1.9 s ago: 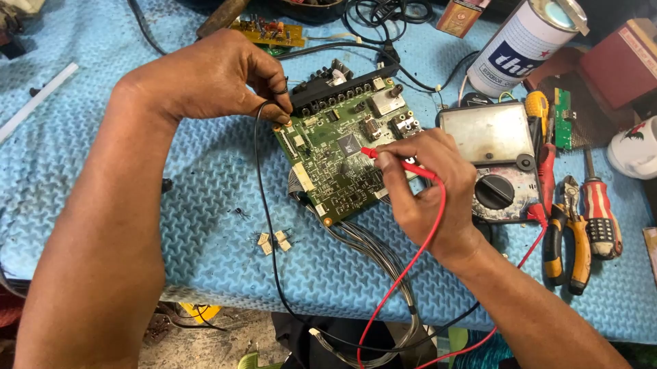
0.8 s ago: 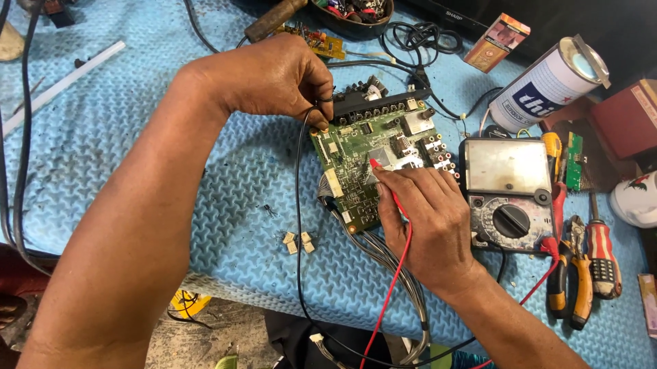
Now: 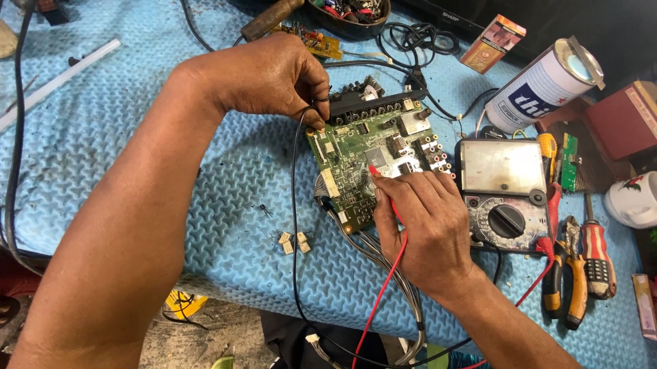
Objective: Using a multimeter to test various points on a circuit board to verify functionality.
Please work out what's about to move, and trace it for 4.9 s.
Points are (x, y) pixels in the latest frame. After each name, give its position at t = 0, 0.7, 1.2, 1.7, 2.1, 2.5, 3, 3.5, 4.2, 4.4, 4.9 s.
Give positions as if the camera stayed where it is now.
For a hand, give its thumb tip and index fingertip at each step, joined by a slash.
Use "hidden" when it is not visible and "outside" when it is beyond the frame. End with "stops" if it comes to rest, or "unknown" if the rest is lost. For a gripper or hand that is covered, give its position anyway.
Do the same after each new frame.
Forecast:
red multimeter probe: (388, 194) (395, 207) (403, 194) (418, 173) (415, 154) (422, 126) (411, 137) (420, 126) (417, 126) (416, 128) (412, 128)
right hand: (379, 188)/(378, 182) (389, 197)/(381, 194) (393, 187)/(392, 177) (407, 165)/(401, 162) (398, 147)/(396, 145) (414, 115)/(406, 126) (406, 130)/(405, 130) (412, 117)/(409, 132) (417, 120)/(419, 115) (408, 124)/(415, 119) (404, 122)/(412, 115)

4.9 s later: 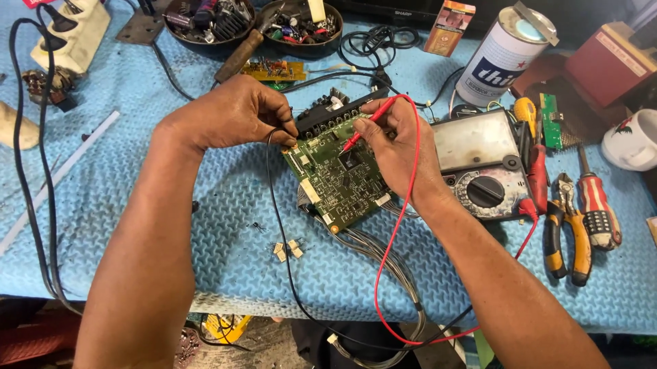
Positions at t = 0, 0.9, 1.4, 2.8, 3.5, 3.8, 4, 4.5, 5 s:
red multimeter probe: (369, 124) (377, 120) (381, 119) (377, 124) (377, 126) (375, 129) stops
right hand: (359, 120)/(366, 112) (367, 119)/(372, 111) (374, 116)/(380, 106) (368, 122)/(376, 113) (368, 121)/(374, 117) (366, 123)/(372, 120) (363, 123)/(371, 119) stops

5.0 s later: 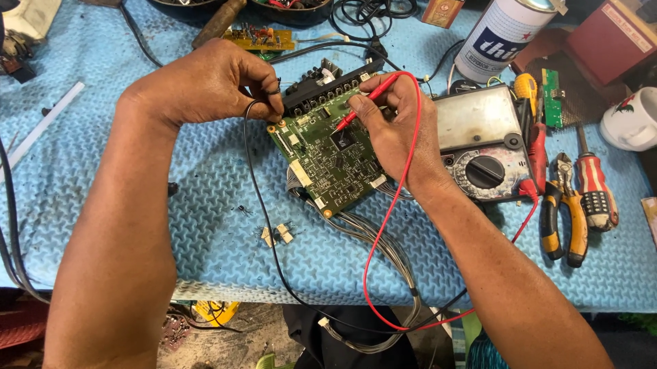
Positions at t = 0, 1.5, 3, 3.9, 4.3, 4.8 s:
red multimeter probe: (365, 103) (377, 97) (375, 101) (379, 100) (373, 102) (373, 102)
right hand: (354, 98)/(364, 91) (366, 91)/(374, 87) (364, 93)/(374, 91) (366, 89)/(381, 95) (359, 94)/(375, 97) (359, 96)/(376, 101)

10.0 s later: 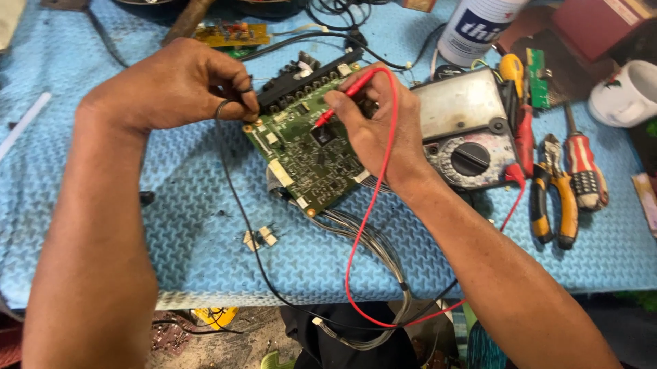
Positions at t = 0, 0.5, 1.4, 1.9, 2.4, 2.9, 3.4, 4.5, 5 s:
red multimeter probe: (346, 97) (345, 96) (352, 92) (357, 90) (359, 97) (366, 99) (366, 94) (367, 103) (368, 102)
left hand: (250, 115)/(254, 111) (249, 117)/(252, 110) (249, 117)/(253, 111) (250, 115)/(254, 110) (255, 129)/(257, 118) (249, 115)/(256, 107) stops
right hand: (331, 94)/(346, 92) (330, 93)/(347, 93) (336, 88)/(353, 90) (341, 82)/(357, 86) (342, 94)/(355, 94) (349, 97)/(362, 99) (346, 86)/(364, 91) (348, 95)/(367, 103) (352, 93)/(370, 101)

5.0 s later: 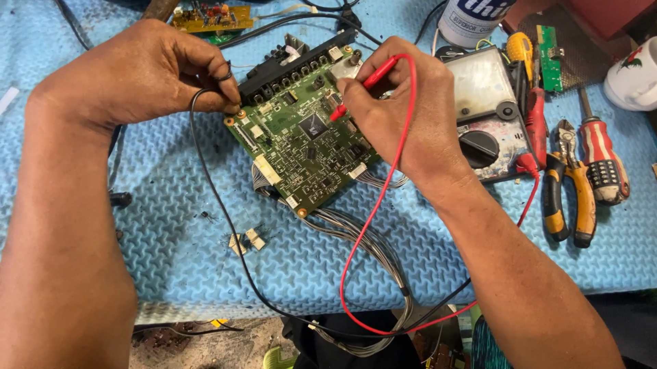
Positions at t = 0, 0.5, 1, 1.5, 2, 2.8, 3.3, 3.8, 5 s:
red multimeter probe: (363, 88) (321, 114) (317, 112) (314, 114) (317, 118) (323, 122) (325, 124) (346, 99) (345, 104)
right hand: (345, 79)/(365, 87) (295, 121)/(310, 113) (297, 116)/(307, 109) (292, 117)/(304, 112) (292, 120)/(310, 117) (298, 123)/(317, 122) (302, 126)/(319, 125) (324, 95)/(346, 94) (319, 107)/(340, 103)

